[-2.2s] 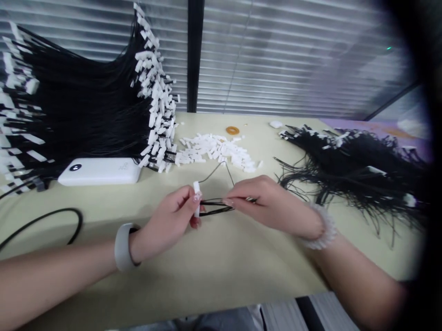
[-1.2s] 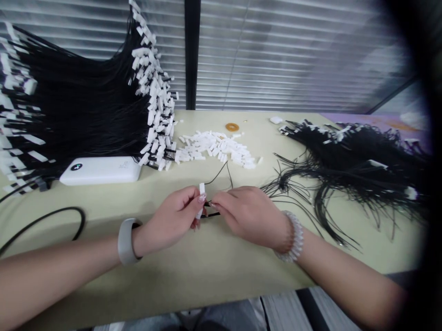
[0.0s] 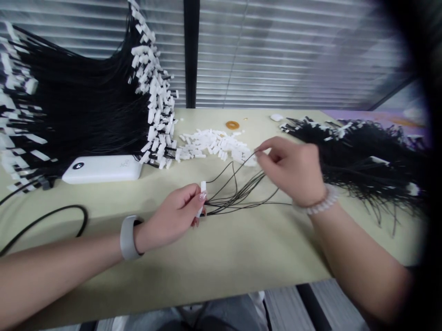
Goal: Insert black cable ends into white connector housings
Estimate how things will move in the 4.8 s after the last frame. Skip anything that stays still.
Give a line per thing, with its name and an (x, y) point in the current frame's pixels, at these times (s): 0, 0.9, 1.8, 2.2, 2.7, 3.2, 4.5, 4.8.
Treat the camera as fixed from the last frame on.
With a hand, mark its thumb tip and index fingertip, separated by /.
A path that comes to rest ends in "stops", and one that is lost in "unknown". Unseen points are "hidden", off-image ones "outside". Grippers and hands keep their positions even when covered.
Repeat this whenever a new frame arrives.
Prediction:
white connector housing: (203, 187) (203, 186) (207, 191) (207, 192) (206, 192) (207, 194) (209, 201) (208, 195)
black wire harness bundle: (233, 198) (235, 200) (227, 208) (228, 208) (225, 209) (225, 210) (226, 220) (227, 216)
left hand: (206, 194)/(203, 207) (205, 192)/(204, 207) (208, 199)/(208, 210) (209, 200)/(204, 213) (209, 199)/(205, 213) (210, 200)/(203, 215) (212, 208)/(205, 223) (210, 202)/(208, 215)
right hand: (261, 154)/(258, 153) (251, 156)/(256, 131) (223, 192)/(225, 201) (225, 186)/(227, 192) (227, 192)/(225, 194) (226, 192)/(227, 194) (228, 196)/(225, 199) (223, 188)/(224, 185)

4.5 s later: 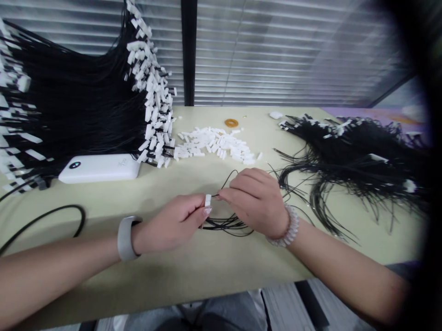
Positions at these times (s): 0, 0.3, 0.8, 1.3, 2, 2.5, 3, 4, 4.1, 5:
white connector housing: (208, 200) (207, 193) (181, 170) (200, 187) (200, 184) (199, 182) (197, 180) (205, 187) (204, 188) (205, 191)
black wire harness bundle: (225, 219) (226, 215) (217, 183) (218, 197) (215, 197) (234, 193) (232, 193) (223, 209) (223, 209) (224, 215)
left hand: (211, 207)/(204, 222) (209, 201)/(207, 213) (187, 175)/(191, 184) (202, 196)/(203, 204) (203, 190)/(201, 201) (203, 189)/(201, 200) (201, 186)/(202, 198) (207, 194)/(206, 207) (206, 194)/(206, 207) (207, 198)/(204, 213)
right hand: (227, 195)/(224, 197) (222, 187)/(223, 184) (243, 184)/(237, 186) (221, 200)/(220, 211) (221, 195)/(223, 200) unknown

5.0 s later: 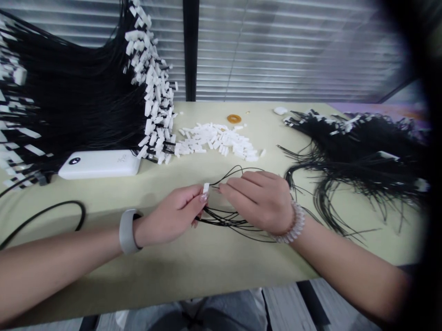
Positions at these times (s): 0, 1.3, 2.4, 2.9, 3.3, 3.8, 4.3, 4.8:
white connector housing: (206, 188) (191, 171) (200, 179) (200, 179) (201, 180) (202, 181) (205, 185) (208, 189)
black wire harness bundle: (225, 213) (228, 187) (218, 189) (222, 192) (234, 191) (224, 194) (222, 197) (222, 199)
left hand: (208, 195)/(205, 210) (197, 177)/(198, 187) (206, 187)/(202, 200) (206, 186)/(203, 199) (206, 188)/(202, 200) (207, 188)/(204, 200) (208, 193)/(205, 205) (210, 197)/(205, 209)
right hand: (227, 192)/(225, 191) (253, 164)/(262, 175) (217, 198)/(223, 201) (236, 179)/(238, 185) (320, 117)/(317, 100) (229, 179)/(229, 179) (226, 179)/(229, 188) (225, 183)/(228, 191)

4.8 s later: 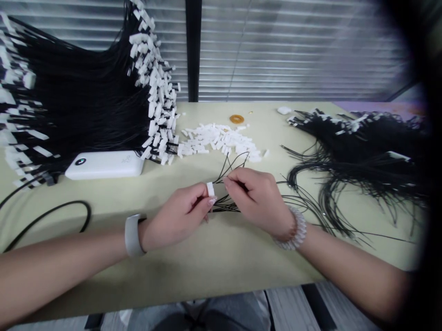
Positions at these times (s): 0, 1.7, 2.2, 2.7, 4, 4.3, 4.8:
white connector housing: (211, 189) (201, 179) (198, 175) (201, 178) (205, 183) (205, 183) (208, 189)
black wire harness bundle: (225, 200) (220, 189) (232, 186) (237, 188) (229, 201) (228, 201) (229, 212)
left hand: (213, 198)/(208, 210) (207, 186)/(206, 197) (205, 181)/(204, 194) (205, 184)/(205, 196) (209, 190)/(208, 201) (210, 190)/(208, 201) (211, 197)/(209, 211)
right hand: (228, 183)/(231, 192) (227, 194)/(224, 202) unknown

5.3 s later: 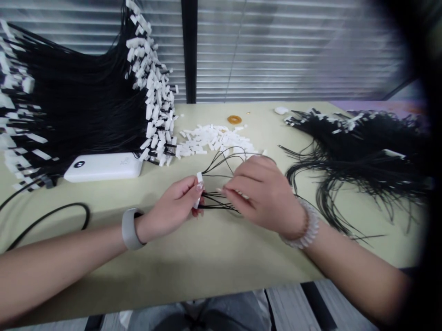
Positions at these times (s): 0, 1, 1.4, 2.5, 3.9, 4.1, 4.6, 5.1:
white connector housing: (200, 177) (200, 178) (202, 181) (207, 189) (207, 191) (208, 192) (208, 194) (201, 183)
black wire harness bundle: (221, 193) (234, 189) (235, 192) (225, 205) (224, 207) (224, 207) (224, 211) (218, 195)
left hand: (204, 184)/(204, 197) (205, 185)/(202, 197) (206, 189)/(202, 201) (209, 198)/(207, 209) (210, 199)/(208, 210) (210, 199)/(206, 211) (211, 202)/(206, 214) (206, 190)/(200, 204)
right hand: (224, 191)/(228, 193) (313, 118)/(314, 102) (292, 124)/(293, 123) (224, 185)/(227, 192) (226, 189)/(224, 193) (226, 189)/(225, 194) (224, 189)/(220, 195) (225, 199)/(221, 194)

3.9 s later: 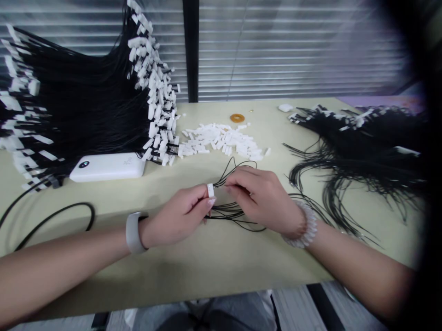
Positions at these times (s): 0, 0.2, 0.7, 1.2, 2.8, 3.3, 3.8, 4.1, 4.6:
white connector housing: (211, 190) (211, 191) (211, 194) (204, 182) (193, 170) (195, 172) (198, 174) stops
black wire harness bundle: (228, 207) (227, 207) (228, 210) (221, 195) (231, 178) (234, 180) (237, 187) (230, 191) (229, 193)
left hand: (213, 199)/(211, 209) (214, 199)/(210, 211) (214, 202)/(210, 213) (209, 190)/(204, 204) (197, 176)/(198, 190) (200, 178)/(199, 192) (201, 180)/(202, 192) stops
right hand: (230, 188)/(227, 193) (230, 188)/(228, 193) (228, 189)/(224, 194) (229, 199)/(224, 194) (290, 134)/(283, 124) (310, 125)/(293, 125) unknown

